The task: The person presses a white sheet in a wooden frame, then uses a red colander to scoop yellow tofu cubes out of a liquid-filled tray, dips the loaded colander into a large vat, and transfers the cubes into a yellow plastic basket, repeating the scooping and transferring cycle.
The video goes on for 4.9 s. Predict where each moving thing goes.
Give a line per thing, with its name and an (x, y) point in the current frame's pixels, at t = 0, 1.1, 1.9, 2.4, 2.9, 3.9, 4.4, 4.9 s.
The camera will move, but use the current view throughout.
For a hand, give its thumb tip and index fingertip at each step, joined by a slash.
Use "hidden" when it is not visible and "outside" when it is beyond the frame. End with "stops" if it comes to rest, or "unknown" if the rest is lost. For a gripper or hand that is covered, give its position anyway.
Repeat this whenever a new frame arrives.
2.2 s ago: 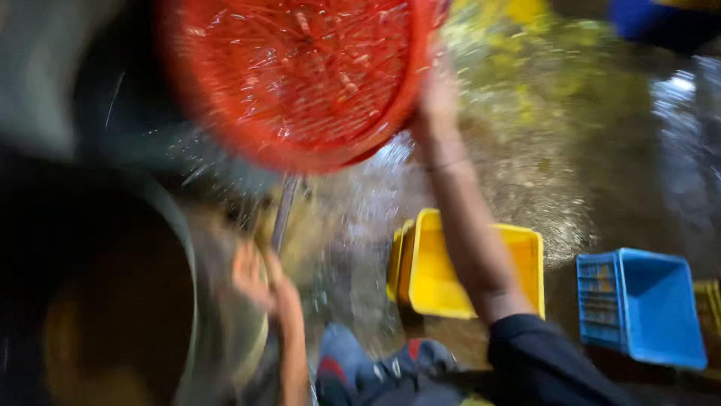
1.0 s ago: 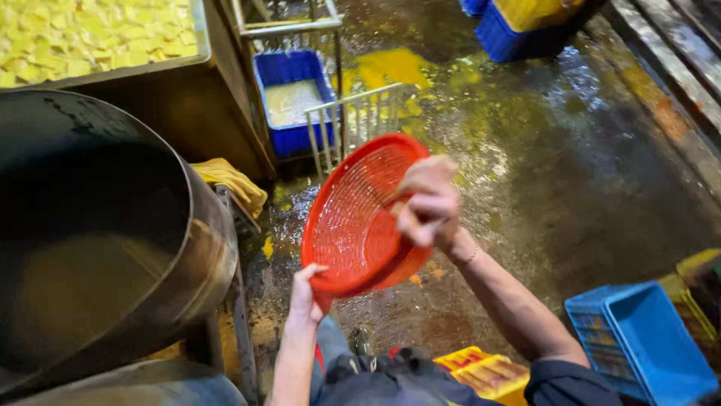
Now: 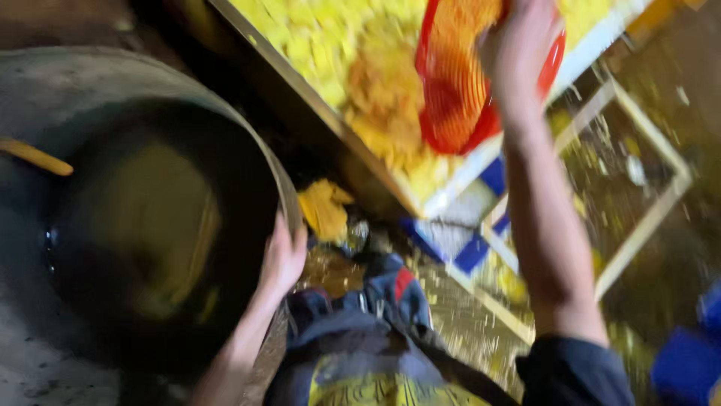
red plastic colander: (473, 68) (459, 69) (458, 77) (449, 68) (458, 67) outside outside outside
batch of yellow tofu cubes: hidden hidden (430, 82) (440, 54) (438, 68) outside outside outside
left hand: (303, 228)/(285, 210) (285, 281)/(268, 260) (295, 229)/(264, 209) (412, 100)/(395, 97) (408, 132)/(388, 115) outside outside outside
right hand: (491, 35)/outside (469, 56)/(467, 32) (514, 83)/(529, 57) (509, 83)/(511, 63) (542, 79)/(544, 41) unknown

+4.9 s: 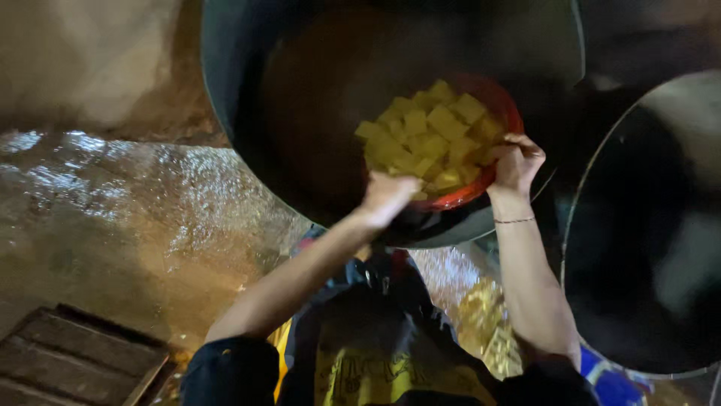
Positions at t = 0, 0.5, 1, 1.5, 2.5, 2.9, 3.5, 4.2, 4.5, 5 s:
red plastic colander: (448, 142) (413, 139) (376, 120) outside outside outside outside outside outside outside
batch of yellow tofu cubes: (430, 138) (430, 146) (429, 153) (429, 162) stops
left hand: (415, 178)/(411, 181) (398, 113)/(381, 107) (341, 105)/(323, 101) outside outside (719, 384)/(719, 360) (701, 378)/(687, 362) (696, 376)/(685, 361) (690, 367)/(675, 354) (681, 360)/(673, 345)
right hand: (494, 142)/(500, 133) (498, 188)/(506, 164) (571, 337)/(571, 322) outside outside outside outside outside outside outside

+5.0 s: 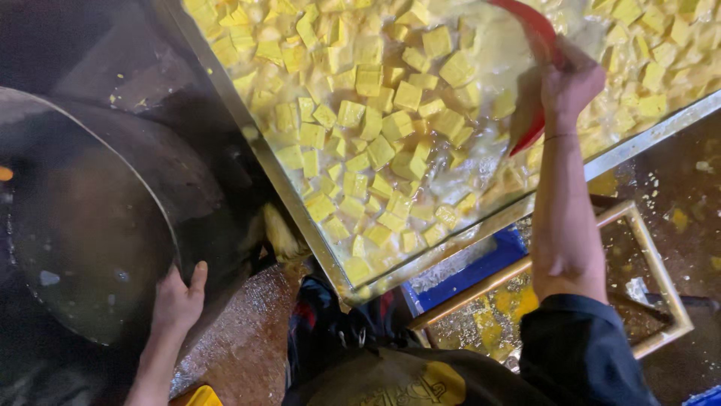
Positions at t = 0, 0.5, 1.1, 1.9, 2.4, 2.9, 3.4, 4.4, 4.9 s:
red plastic colander: (524, 73) (512, 84) (509, 74) (382, 115) outside outside outside outside outside
batch of yellow tofu cubes: hidden (458, 86) (485, 63) (322, 132) outside outside outside outside hidden
left hand: (203, 265)/(191, 253) (204, 258)/(173, 243) (442, 140)/(417, 117) (306, 220)/(301, 198) outside outside outside outside outside
right hand: (556, 64)/(563, 35) (572, 95)/(601, 69) (576, 103)/(599, 79) (560, 109)/(612, 13) unknown

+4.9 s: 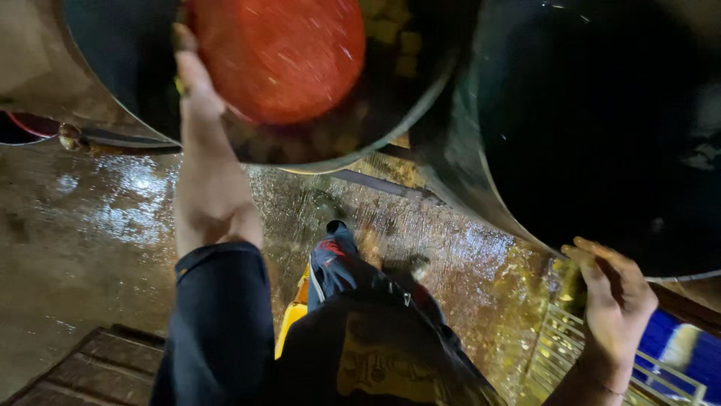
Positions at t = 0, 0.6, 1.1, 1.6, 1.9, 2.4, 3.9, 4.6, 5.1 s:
red plastic colander: (279, 51) outside outside outside outside outside outside outside outside
left hand: (170, 8)/(194, 12) outside outside outside outside outside outside outside outside
right hand: (591, 262)/(593, 253) outside outside outside outside outside outside outside outside

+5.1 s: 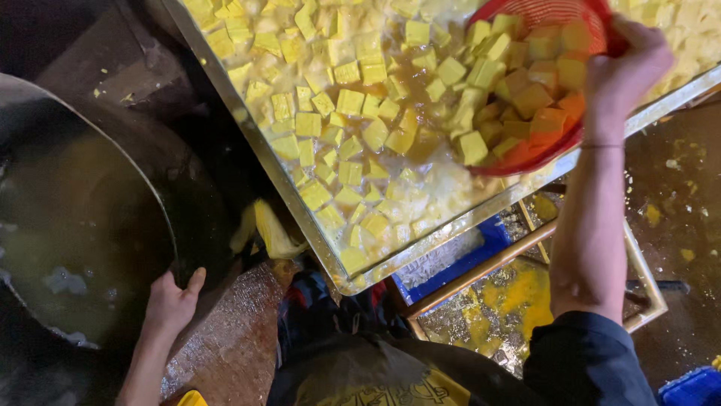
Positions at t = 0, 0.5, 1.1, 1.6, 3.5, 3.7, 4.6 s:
red plastic colander: (539, 81) (496, 90) (493, 93) (486, 87) outside outside outside
batch of yellow tofu cubes: (518, 90) (488, 91) (460, 92) (473, 83) outside outside outside
left hand: (203, 268)/(191, 260) (202, 273)/(190, 272) (198, 263)/(177, 255) (417, 143)/(403, 129) outside outside outside
right hand: (614, 51)/(614, 18) (524, 81)/(527, 52) (543, 101)/(568, 78) (549, 116)/(570, 94) outside outside outside

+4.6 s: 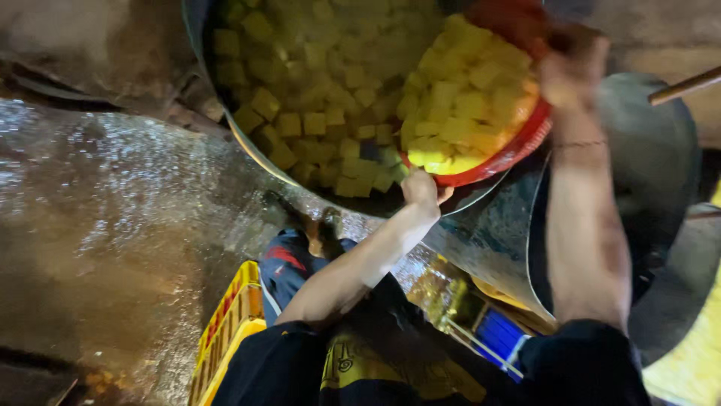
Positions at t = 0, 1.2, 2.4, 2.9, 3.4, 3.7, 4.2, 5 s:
red plastic colander: (479, 96) (360, 94) outside outside (666, 388) (646, 357) (669, 386) (666, 375)
batch of yellow tofu cubes: (464, 99) hidden (375, 86) hidden hidden hidden hidden hidden
left hand: (418, 165)/(434, 163) (297, 114)/(272, 60) (477, 375)/(499, 350) outside (677, 352)/(688, 346) (646, 328)/(652, 319) (679, 335)/(704, 331) (627, 325)/(640, 306)
right hand: (537, 45)/(538, 22) (405, 96)/(418, 55) outside outside outside (645, 389)/(653, 392) outside (639, 368)/(679, 381)

